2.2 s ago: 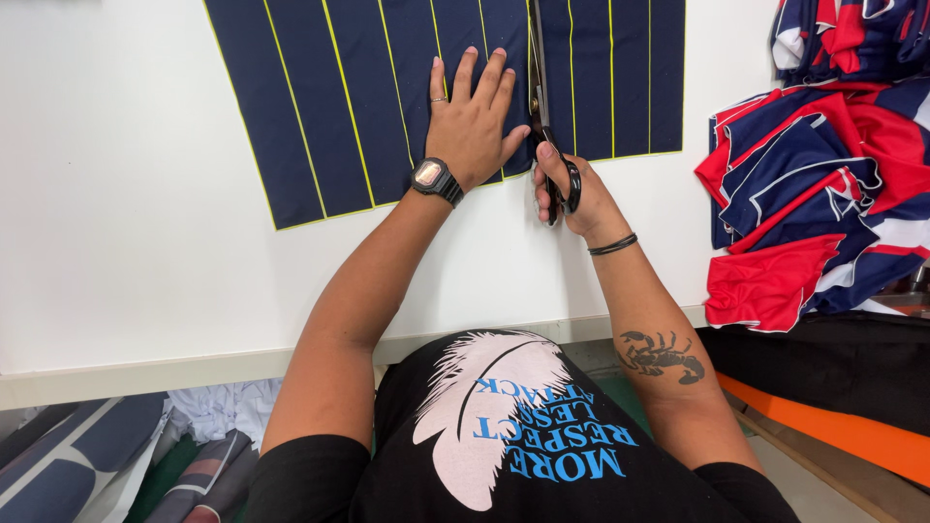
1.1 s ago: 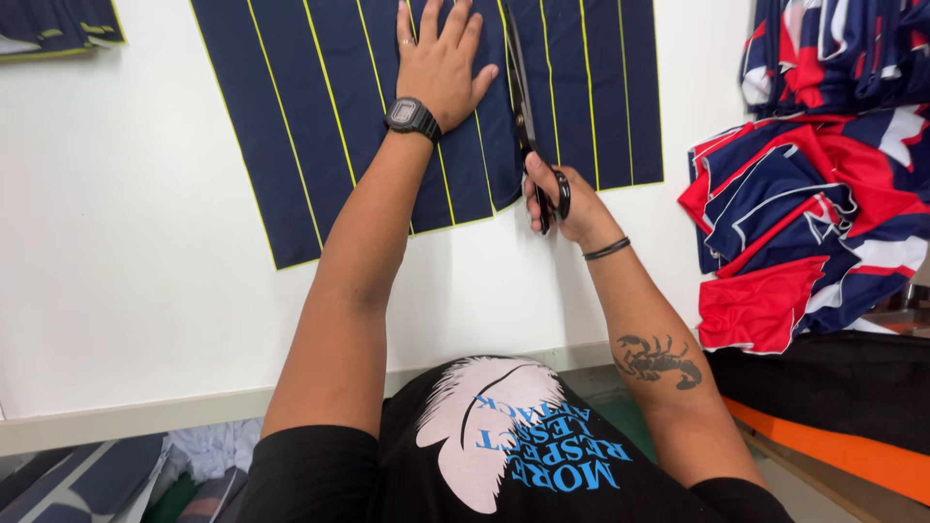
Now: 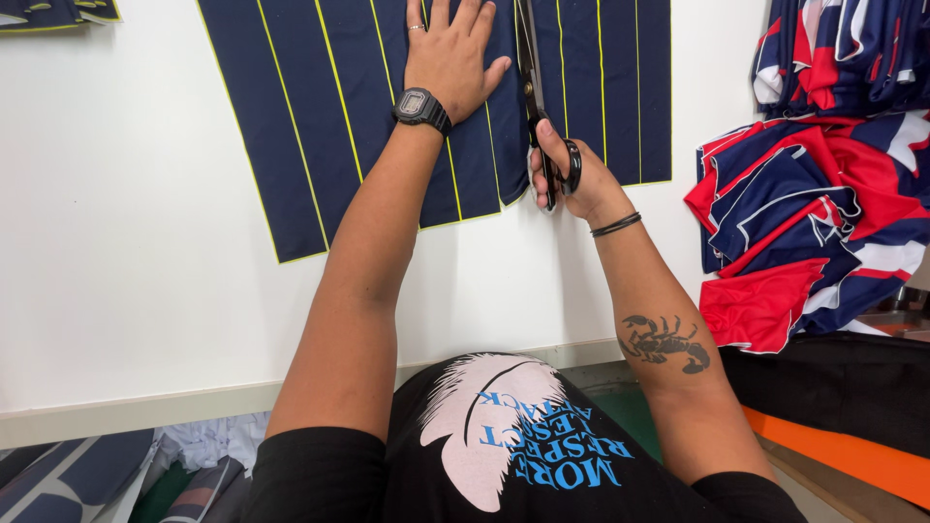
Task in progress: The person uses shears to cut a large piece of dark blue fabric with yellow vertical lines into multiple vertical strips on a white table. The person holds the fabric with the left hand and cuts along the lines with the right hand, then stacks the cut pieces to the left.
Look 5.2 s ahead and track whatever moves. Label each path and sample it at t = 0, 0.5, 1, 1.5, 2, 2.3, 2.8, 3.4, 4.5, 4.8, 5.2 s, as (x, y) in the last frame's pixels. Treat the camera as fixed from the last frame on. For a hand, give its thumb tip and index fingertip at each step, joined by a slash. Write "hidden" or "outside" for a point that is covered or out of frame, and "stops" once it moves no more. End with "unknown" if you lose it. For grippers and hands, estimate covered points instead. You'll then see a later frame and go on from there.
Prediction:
large black-handled shears: (533, 102) (529, 79) (526, 74) (525, 45) (523, 42) (524, 30) (517, 17) (639, 307) (635, 290) (634, 290) (616, 293)
left hand: (508, 58)/outside (507, 56)/outside (509, 54)/outside (509, 55)/outside (508, 56)/outside (508, 55)/outside (509, 56)/outside (526, 167)/(535, 135) (547, 230)/(548, 191) (515, 211)/(512, 176) (508, 217)/(504, 188)
right hand: (545, 117)/(537, 167) (536, 88)/(531, 140) (526, 84)/(527, 136) (527, 33)/(519, 98) (508, 45)/(519, 96) (522, 15)/(517, 85) (499, 4)/(508, 66) (603, 359)/(603, 349) (642, 334)/(613, 334) (640, 330)/(613, 332) (619, 335)/(602, 338)

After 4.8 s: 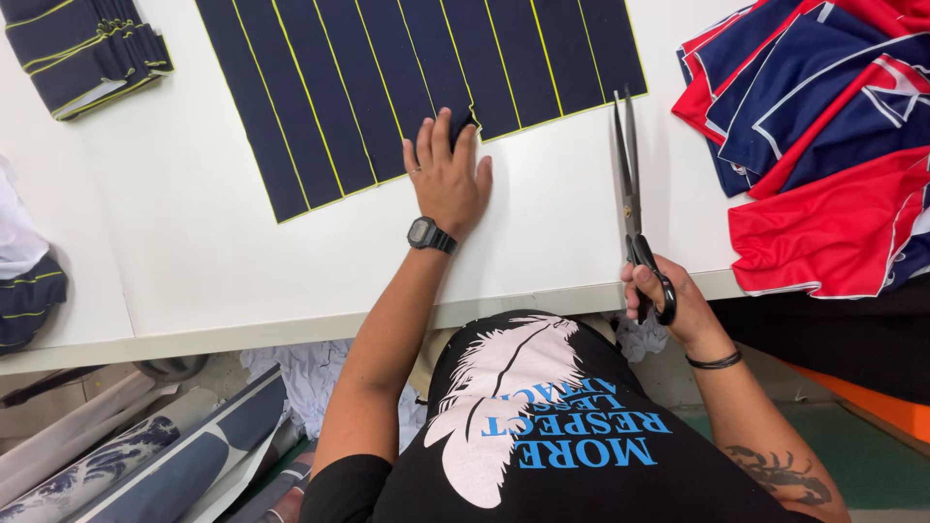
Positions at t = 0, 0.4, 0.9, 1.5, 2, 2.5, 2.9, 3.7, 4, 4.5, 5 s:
large black-handled shears: (634, 225) (609, 230) (662, 211) (651, 221) (593, 247) (564, 218) (557, 212) (555, 214) (557, 216) (549, 203) (541, 179)
left hand: (486, 163)/(473, 128) (481, 170)/(470, 141) (506, 169)/(498, 136) (512, 176)/(504, 139) (513, 179)/(498, 141) (517, 184)/(500, 144) stops
right hand: (640, 268)/(624, 280) (612, 275)/(608, 287) (666, 246)/(657, 267) (652, 265)/(645, 279) (597, 290)/(597, 306) (564, 262)/(570, 279) (556, 255)/(563, 273) (555, 252)/(567, 280) (553, 256)/(565, 284) (547, 245)/(559, 273) (540, 217)/(556, 251)

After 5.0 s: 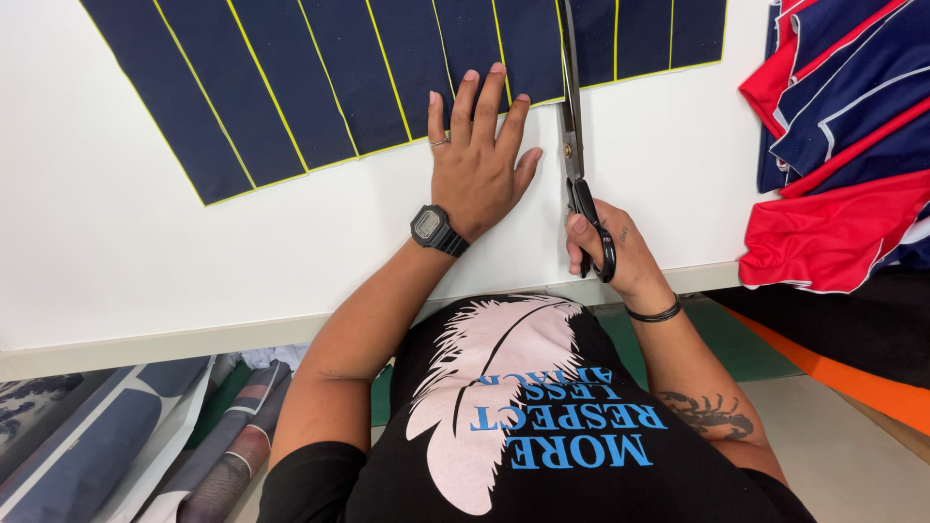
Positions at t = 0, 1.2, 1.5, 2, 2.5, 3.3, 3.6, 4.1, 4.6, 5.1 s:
large black-handled shears: (574, 154) (575, 129) (575, 116) (575, 113) (573, 112) (572, 51) (573, 49) (568, 55) (570, 14) (570, 6)
left hand: (536, 152)/(522, 99) (538, 148)/(523, 96) (538, 149)/(523, 96) (539, 147)/(524, 94) (539, 149)/(523, 93) outside stops
right hand: (576, 214)/(574, 239) (575, 183)/(575, 214) (573, 168)/(572, 200) (570, 163)/(573, 198) (562, 168)/(570, 197) (581, 103)/(571, 148) (577, 101)/(571, 147) (561, 102)/(572, 149) (578, 53)/(566, 111) (567, 46)/(571, 100)

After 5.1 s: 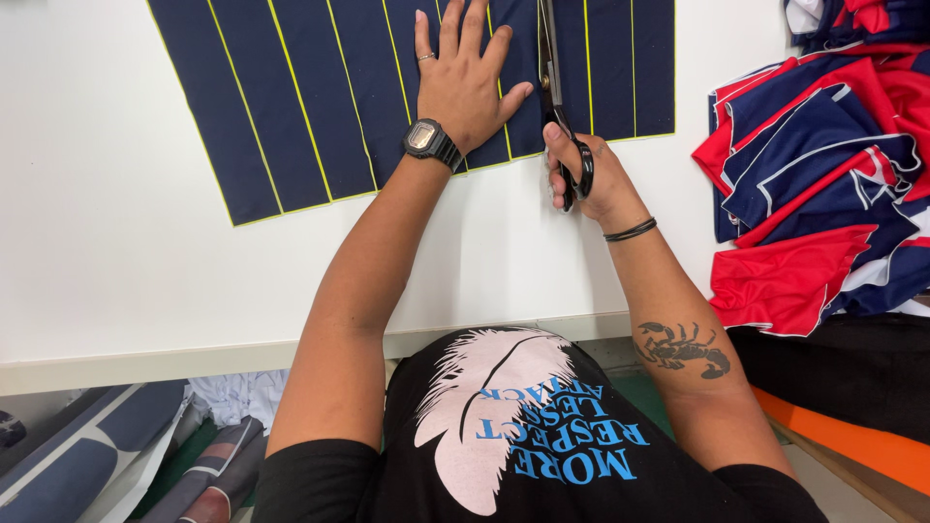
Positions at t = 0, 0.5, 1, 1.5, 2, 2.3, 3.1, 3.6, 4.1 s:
large black-handled shears: (552, 93) (551, 93) (550, 66) (545, 50) (545, 49) (546, 44) (547, 13) (545, 4) outside
left hand: (526, 86)/(503, 26) (525, 85)/(503, 26) (519, 9)/outside stops
right hand: (551, 122)/(554, 164) (540, 127)/(554, 162) (551, 95)/(549, 147) (546, 69)/(541, 123) (539, 71)/(546, 122) (540, 71)/(548, 122) (538, 13)/(540, 80) (536, 6)/(540, 76) outside/(537, 42)

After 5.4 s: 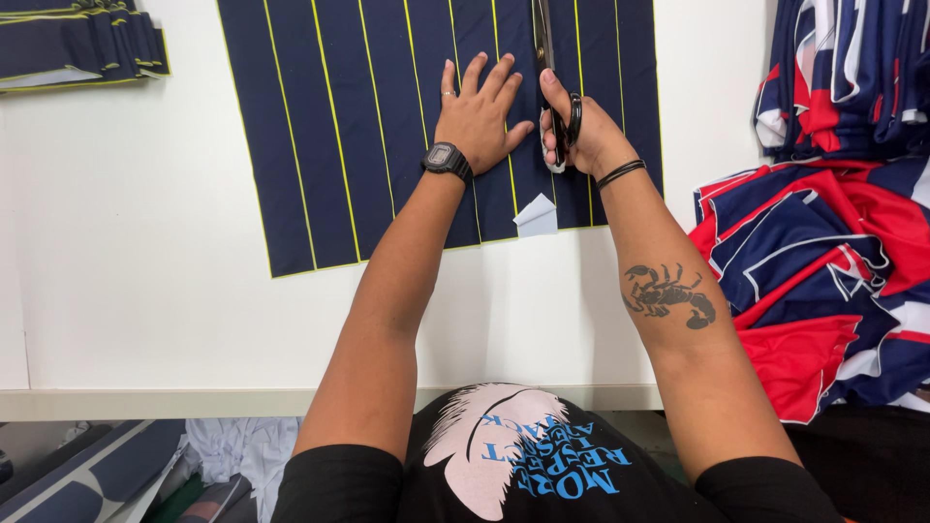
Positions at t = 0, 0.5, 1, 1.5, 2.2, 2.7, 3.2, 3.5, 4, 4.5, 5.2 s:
large black-handled shears: (548, 73) (548, 55) (605, 158) (624, 325) (598, 317) (599, 308) (597, 309) (597, 311) (595, 310) (596, 281) (591, 281)
left hand: (530, 127)/(518, 69) (530, 126)/(516, 69) (530, 123)/(517, 69) (546, 294)/(551, 267) (554, 260)/(558, 228) (557, 265)/(561, 231) stops
right hand: (537, 56)/(538, 121) (534, 39)/(538, 106) (604, 197)/(593, 218) (618, 374)/(609, 378) (601, 362)/(593, 378) (600, 352)/(594, 370) (593, 349)/(594, 375) (593, 351)/(594, 376) (594, 349)/(591, 373) (598, 322)/(591, 344) (590, 317)/(584, 341)

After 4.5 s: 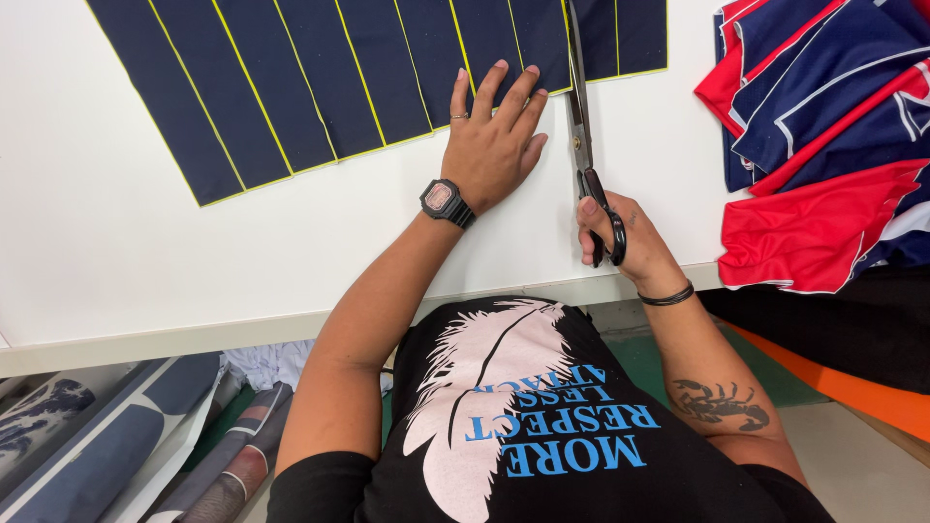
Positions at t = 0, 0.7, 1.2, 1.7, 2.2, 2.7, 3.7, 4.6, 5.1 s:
large black-handled shears: (583, 148) (577, 148) (581, 113) (579, 113) (577, 73) (574, 67) (572, 28) outside outside
left hand: (541, 137)/(541, 92) (541, 138)/(541, 92) (542, 137)/(541, 91) (541, 136)/(541, 90) (539, 19)/outside (539, 22)/outside (541, 17)/outside outside outside
right hand: (585, 198)/(581, 224) (576, 193)/(574, 222) (583, 158)/(577, 191) (572, 160)/(580, 195) (581, 119)/(578, 160) (568, 113)/(579, 154) (571, 61)/(573, 113) (566, 7)/(563, 75) (546, 9)/(567, 63)

